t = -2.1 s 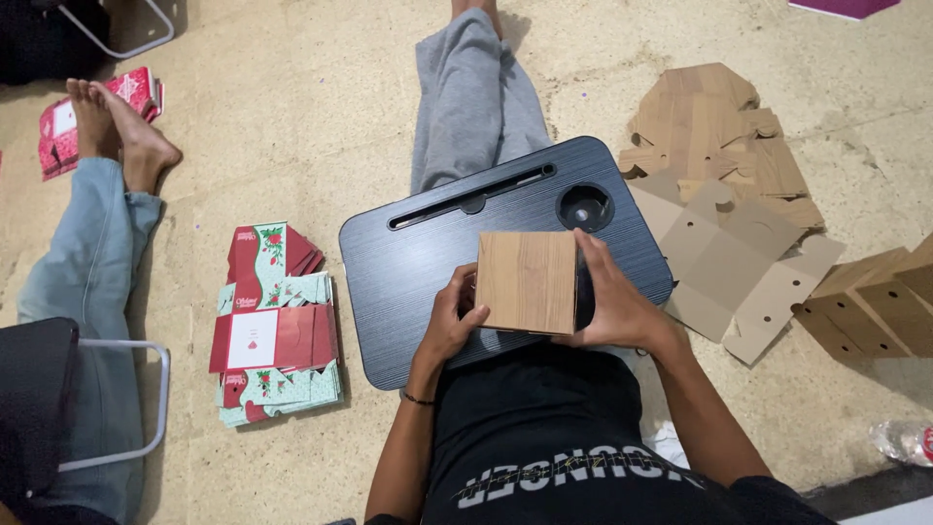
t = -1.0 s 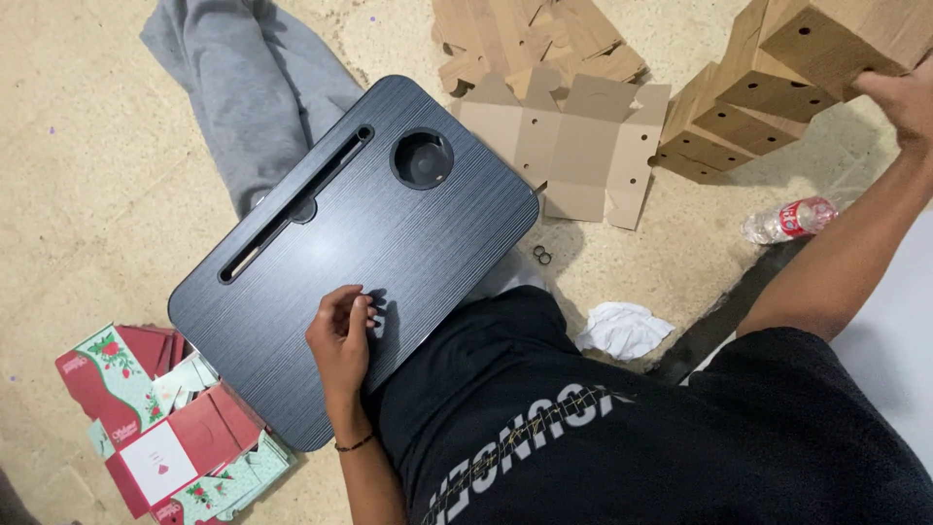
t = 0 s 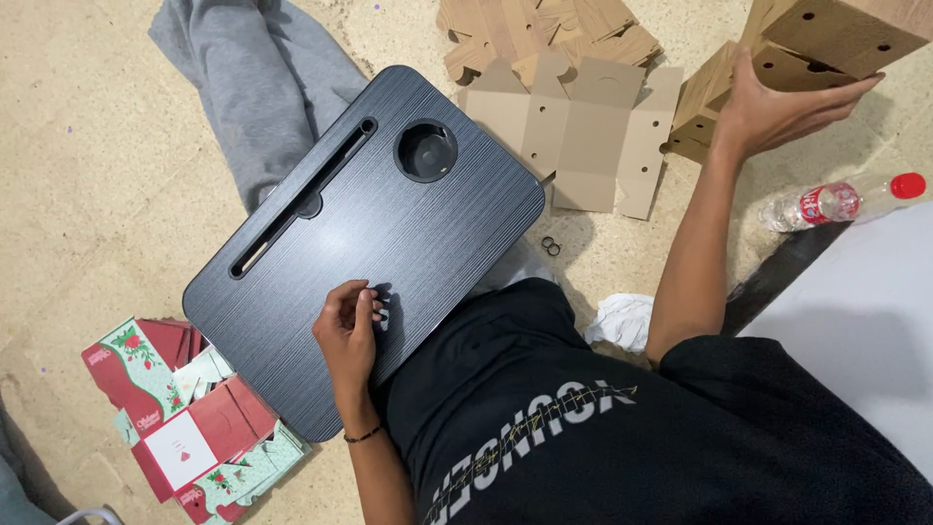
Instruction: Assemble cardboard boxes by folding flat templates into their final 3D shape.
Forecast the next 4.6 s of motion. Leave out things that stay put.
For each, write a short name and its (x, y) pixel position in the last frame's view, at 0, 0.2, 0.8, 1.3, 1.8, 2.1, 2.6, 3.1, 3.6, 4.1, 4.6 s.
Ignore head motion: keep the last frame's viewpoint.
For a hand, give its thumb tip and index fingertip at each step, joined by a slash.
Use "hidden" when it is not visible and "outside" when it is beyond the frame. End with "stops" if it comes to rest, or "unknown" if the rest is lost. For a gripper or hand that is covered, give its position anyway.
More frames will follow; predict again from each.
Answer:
wood-grain cardboard box template: (580, 136) (580, 136) (580, 136) (580, 136) (554, 145) (377, 98) (208, 383) (250, 311) (286, 290) (253, 318) (238, 294)
left hand: (362, 290)/(365, 282) (362, 291)/(364, 283) (363, 293)/(368, 286) (356, 294)/(362, 285) (362, 294)/(363, 285) (352, 298)/(354, 289) (245, 329)/(238, 299) (125, 350)/(109, 345) (246, 368)/(214, 359) (275, 401)/(283, 421) (295, 371)/(302, 371)
right hand: (746, 39)/(888, 83) (753, 43)/(890, 95) (780, 15)/(889, 63) (743, 68)/(808, 99) (651, 145)/(651, 154) (517, 154)/(513, 117) (406, 283)/(406, 289) (413, 191)/(414, 174) (405, 139)/(403, 123) (411, 135)/(423, 115) (357, 362)/(336, 326)

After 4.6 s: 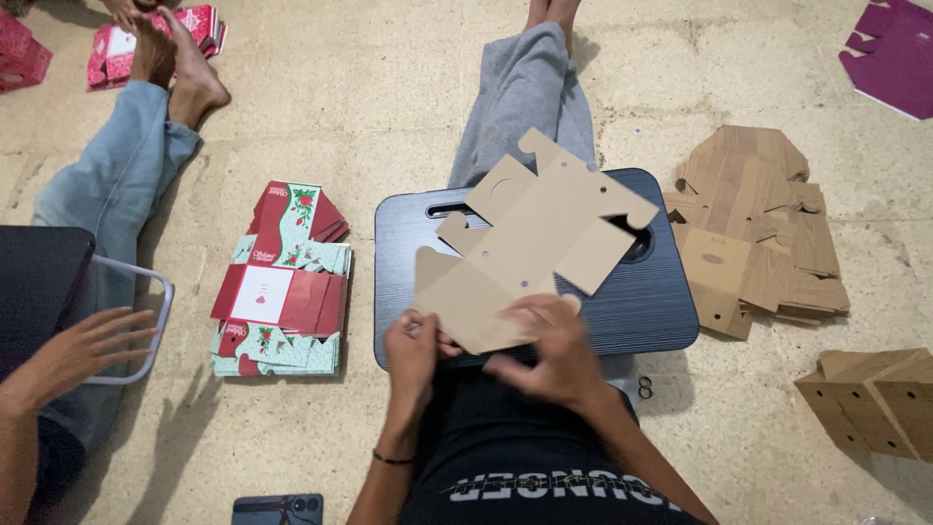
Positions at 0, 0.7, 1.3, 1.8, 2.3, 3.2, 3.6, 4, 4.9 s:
wood-grain cardboard box template: (522, 245) (524, 229) (532, 230) (527, 240) (509, 256) (511, 245) (510, 248) (506, 248) (481, 274)
left hand: (436, 322)/(437, 326) (495, 319)/(508, 315) (508, 326)/(522, 322) (487, 315)/(487, 314) (489, 263)/(482, 267) (524, 323)/(504, 267) (509, 334)/(498, 267) (506, 337)/(502, 269) (440, 306)/(427, 269)
right hand: (500, 353)/(514, 315) (525, 324)/(528, 319) (528, 326)/(533, 332) (540, 323)/(537, 322) (535, 257)/(544, 260) (509, 312)/(512, 265) (524, 335)/(525, 270) (512, 336)/(511, 267) (493, 247)/(481, 266)

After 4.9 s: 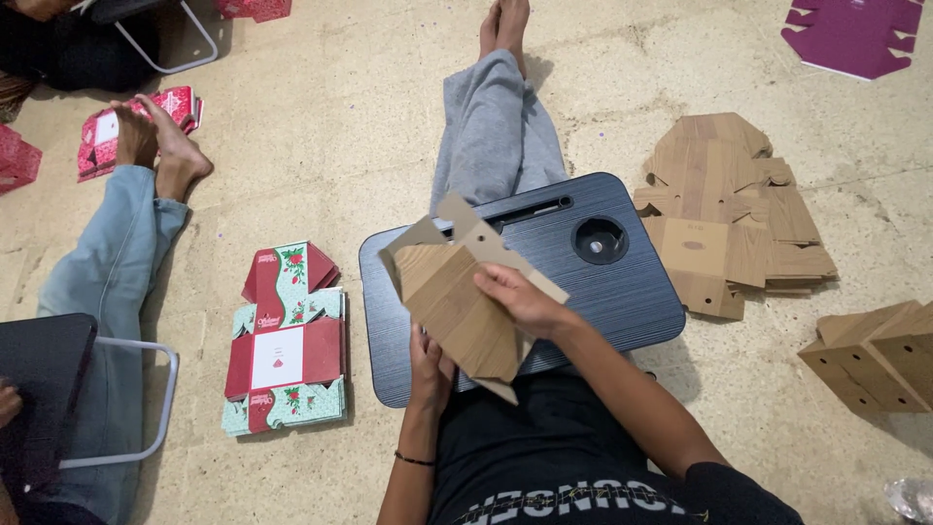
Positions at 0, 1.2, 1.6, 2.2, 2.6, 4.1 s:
wood-grain cardboard box template: (466, 299) (441, 279) (474, 287) (480, 281) (477, 286) (479, 299)
left hand: (432, 336)/(417, 301) (430, 320)/(434, 317) (468, 332)/(476, 346) (457, 326)/(467, 355) (440, 327)/(454, 358) (437, 326)/(451, 341)
right hand: (472, 272)/(464, 292) (503, 288)/(510, 284) (493, 330)/(499, 360) (494, 324)/(498, 362) (508, 314)/(507, 356) (510, 347)/(524, 363)

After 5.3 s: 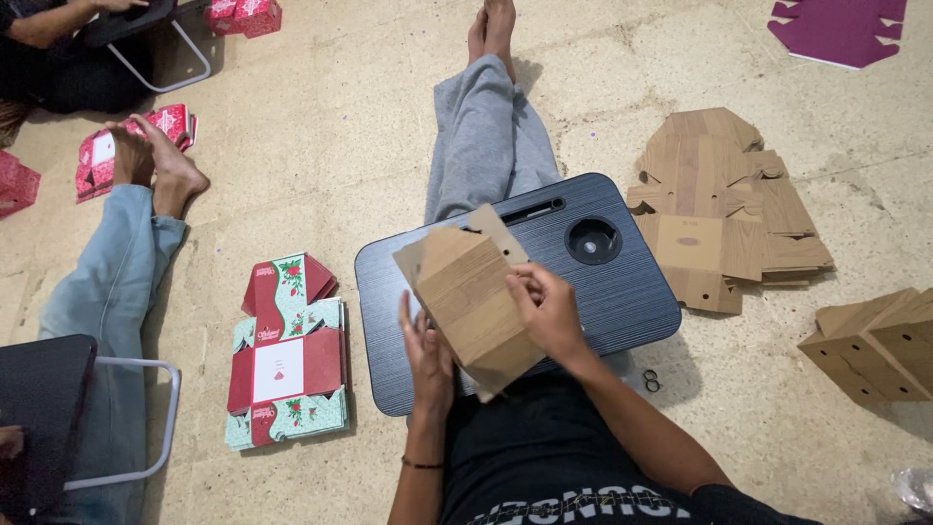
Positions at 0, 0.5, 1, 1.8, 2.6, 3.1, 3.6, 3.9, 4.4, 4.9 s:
wood-grain cardboard box template: (469, 299) (476, 306) (478, 318) (463, 333) (461, 321) (461, 322) (463, 323) (463, 321) (466, 324) (463, 328)
left hand: (431, 320)/(409, 293) (430, 318)/(396, 301) (385, 347)/(356, 300) (465, 347)/(412, 291) (374, 356)/(356, 324) (375, 350)/(361, 316) (374, 352)/(363, 317) (375, 353)/(365, 318) (378, 354)/(369, 323) (380, 348)/(373, 314)
right hand: (502, 283)/(500, 278) (464, 318)/(452, 318) (497, 286)/(508, 278) (490, 320)/(493, 282) (510, 299)/(512, 294) (524, 301)/(522, 272) (513, 295)/(521, 260) (511, 290)/(519, 257) (515, 325)/(543, 293) (521, 359)/(549, 309)

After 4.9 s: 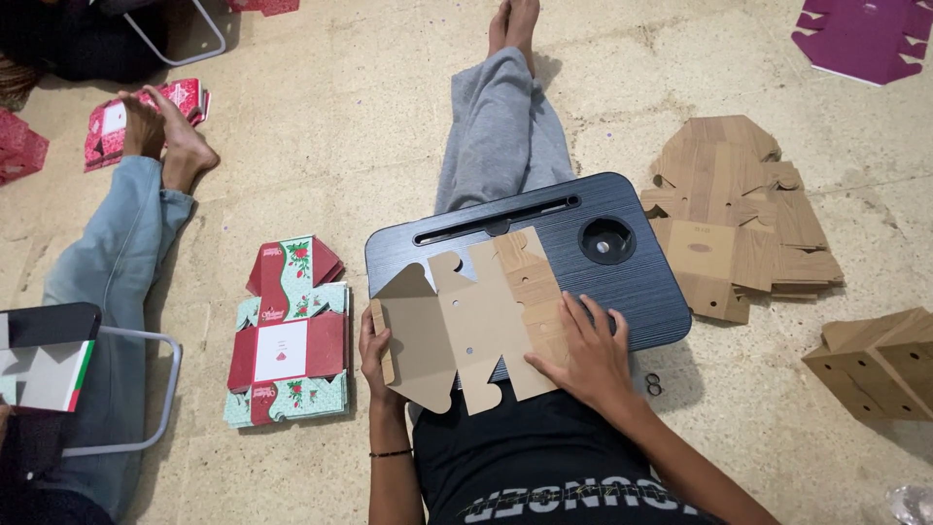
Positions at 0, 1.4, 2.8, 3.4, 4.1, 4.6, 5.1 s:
wood-grain cardboard box template: (474, 319) (506, 299) (490, 300) stops
left hand: (390, 334)/(385, 299) (387, 301)/(371, 278) (567, 249)/(566, 250) (560, 248)/(561, 252) (550, 245)/(550, 249) (556, 247)/(554, 250) (566, 245)/(562, 248)
right hand: (530, 353)/(561, 306) (593, 258)/(589, 225) (570, 247)/(570, 255) (567, 244)/(565, 251) (576, 239)/(570, 245) (577, 240)/(571, 246) (572, 242)/(571, 253)

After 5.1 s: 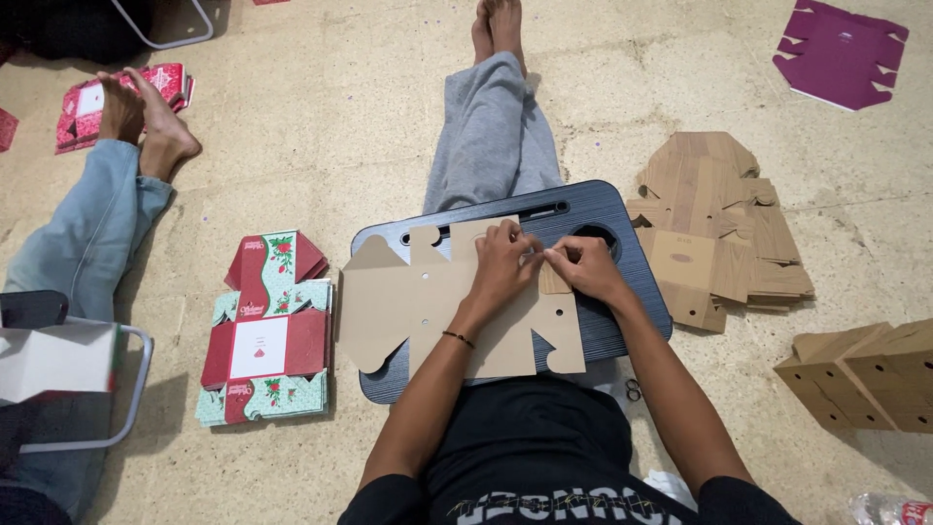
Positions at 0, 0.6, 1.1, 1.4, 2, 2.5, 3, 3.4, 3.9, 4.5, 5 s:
wood-grain cardboard box template: (461, 300) (468, 288) (468, 296) (474, 296) (482, 302) (485, 298) (487, 297) (488, 291) (489, 302) stops
left hand: (543, 253)/(540, 255) (495, 236)/(492, 250) (510, 245)/(507, 246) (509, 249)/(506, 249) (506, 253)/(505, 253) (505, 247)/(501, 249) (491, 246)/(486, 248) (483, 240)/(479, 242) (503, 250)/(501, 249) (510, 249)/(502, 252) (491, 244)/(486, 247)
right hand: (549, 250)/(548, 260) (567, 228)/(561, 240) (548, 239)/(553, 244) (515, 237)/(524, 248) (515, 244)/(533, 254) (515, 244)/(526, 251) (517, 244)/(528, 251) (526, 234)/(538, 243) (519, 248)/(529, 253) (517, 247)/(524, 254) (527, 238)/(535, 246)

